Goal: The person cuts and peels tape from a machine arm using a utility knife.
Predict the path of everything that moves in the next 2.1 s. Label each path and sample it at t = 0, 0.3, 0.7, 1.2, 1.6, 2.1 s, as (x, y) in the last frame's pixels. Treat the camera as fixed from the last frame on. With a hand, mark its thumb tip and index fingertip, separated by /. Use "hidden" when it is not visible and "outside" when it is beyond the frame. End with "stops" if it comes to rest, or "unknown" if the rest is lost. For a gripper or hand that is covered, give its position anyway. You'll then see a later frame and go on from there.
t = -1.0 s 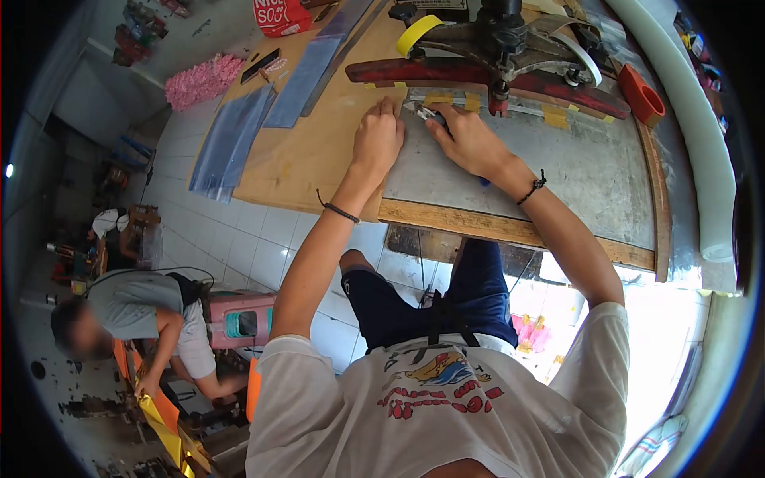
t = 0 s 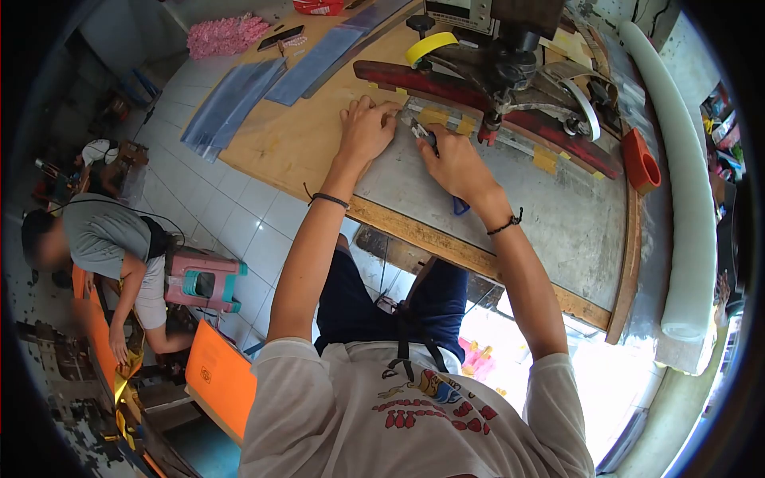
left hand: (390, 120)/(394, 105) (388, 119)/(396, 104) (388, 119)/(396, 105) (384, 117)/(384, 102) (385, 116)/(374, 96) (378, 111)/(369, 97)

